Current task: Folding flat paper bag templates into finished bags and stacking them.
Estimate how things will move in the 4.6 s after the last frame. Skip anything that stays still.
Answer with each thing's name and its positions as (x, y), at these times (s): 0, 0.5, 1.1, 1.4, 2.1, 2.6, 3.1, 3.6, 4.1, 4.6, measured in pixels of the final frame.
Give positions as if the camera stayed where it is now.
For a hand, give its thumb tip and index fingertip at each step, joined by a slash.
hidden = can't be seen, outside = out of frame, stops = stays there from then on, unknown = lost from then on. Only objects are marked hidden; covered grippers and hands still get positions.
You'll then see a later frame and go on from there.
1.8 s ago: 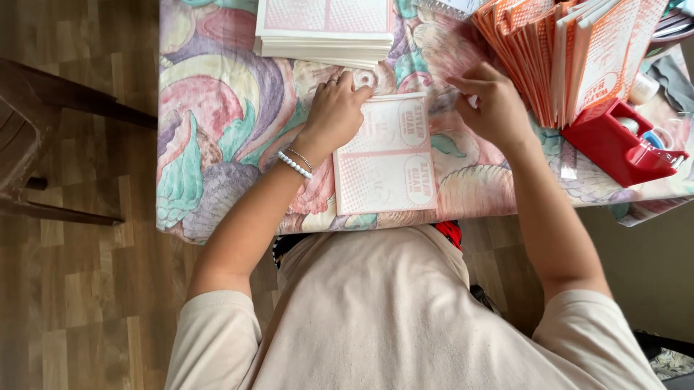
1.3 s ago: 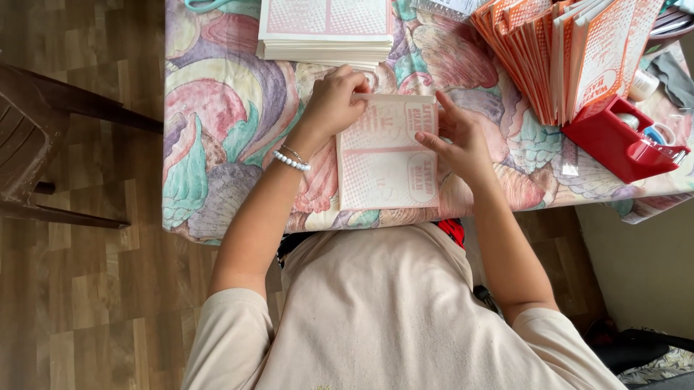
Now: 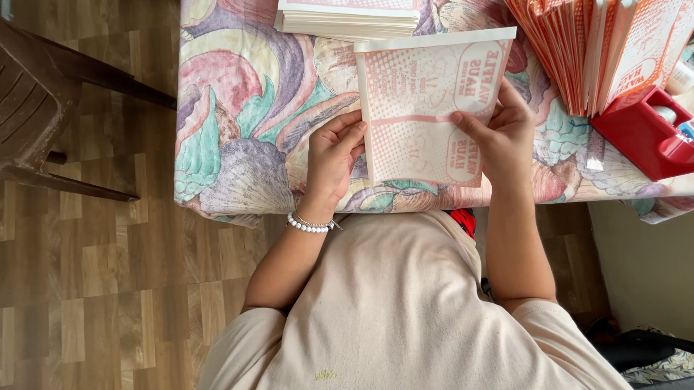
orange and white printed paper bag: (427, 113) (431, 127) (424, 174) (411, 162) (424, 164) (419, 170) (419, 178) (420, 143) (405, 107) (402, 111)
left hand: (366, 123)/(367, 112) (366, 128)/(363, 122) (371, 126)/(374, 133) (411, 121)/(410, 64) (391, 150)/(385, 118) (387, 151)/(369, 100) (389, 160)/(356, 105) (382, 122)/(363, 95) (355, 123)/(346, 117) (364, 138)/(367, 107)
right hand: (452, 111)/(482, 65) (459, 123)/(479, 96) (522, 150)/(504, 58) (404, 151)/(411, 74) (446, 139)/(456, 111) (449, 154)/(457, 134) (462, 150)/(473, 132) (419, 114)/(465, 68) (373, 128)/(377, 139) (384, 143)/(376, 144)

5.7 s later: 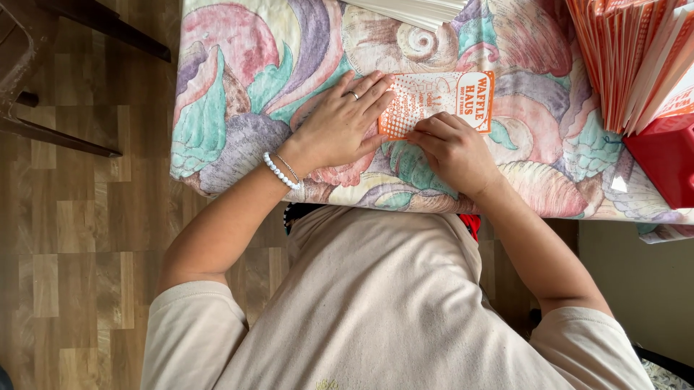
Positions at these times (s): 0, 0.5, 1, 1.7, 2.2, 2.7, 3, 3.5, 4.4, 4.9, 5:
orange and white printed paper bag: (436, 104) (433, 105) (434, 104) (431, 105) (432, 106) (424, 110) (463, 79) outside outside stops
left hand: (389, 137)/(394, 92) (384, 144)/(395, 91) (382, 142)/(396, 90) (386, 141)/(400, 87) (387, 140)/(399, 89) (384, 144)/(400, 92) (404, 158)/(410, 73) (401, 127)/(394, 49) (350, 52)/(329, 26) outside outside
right hand: (420, 137)/(405, 135) (400, 97)/(394, 83) (478, 90)/(477, 75) (450, 132)/(441, 137) (460, 80)/(466, 77) (419, 95)/(421, 62) (501, 61)/(499, 61) outside outside outside outside

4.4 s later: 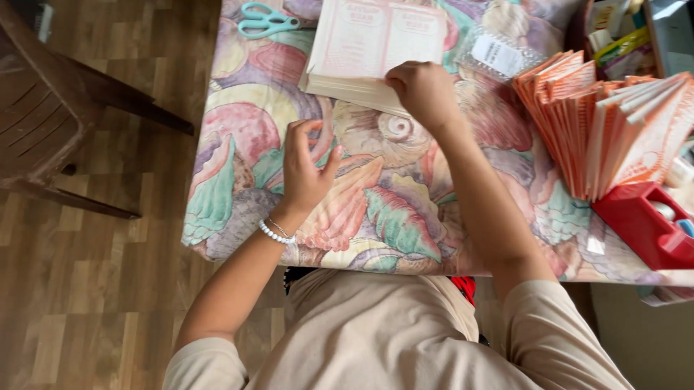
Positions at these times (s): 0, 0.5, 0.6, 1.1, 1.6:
flat printed paper bag template: (380, 41) (380, 36) (382, 42) (392, 44) (394, 39)
left hand: (339, 144)/(321, 125) (371, 92)/(378, 74) (371, 91)/(375, 85) (363, 73)/(369, 79) (381, 74)/(376, 78)
right hand: (387, 74)/(388, 81) (409, 57)/(408, 55) (412, 59)/(410, 58) (394, 78)/(394, 67) (403, 65)/(400, 64)

